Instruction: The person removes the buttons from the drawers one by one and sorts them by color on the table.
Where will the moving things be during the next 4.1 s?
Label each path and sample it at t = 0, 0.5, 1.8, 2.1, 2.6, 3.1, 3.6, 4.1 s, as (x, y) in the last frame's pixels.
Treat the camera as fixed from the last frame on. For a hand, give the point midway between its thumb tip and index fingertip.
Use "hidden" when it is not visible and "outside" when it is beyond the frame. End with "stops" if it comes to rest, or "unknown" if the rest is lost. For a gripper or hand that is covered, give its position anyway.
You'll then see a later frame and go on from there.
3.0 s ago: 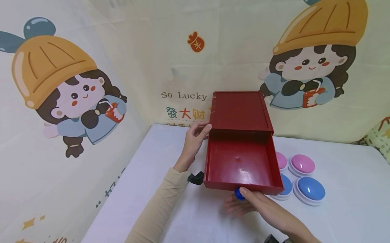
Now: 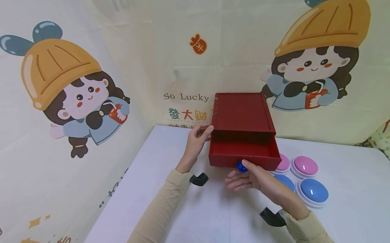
red drawer with blue knob: (244, 153) (245, 151) (244, 146) (243, 145) (243, 144) (243, 143) stops
right hand: (236, 170) (236, 167) (234, 156) (234, 154) (235, 150) (234, 148) stops

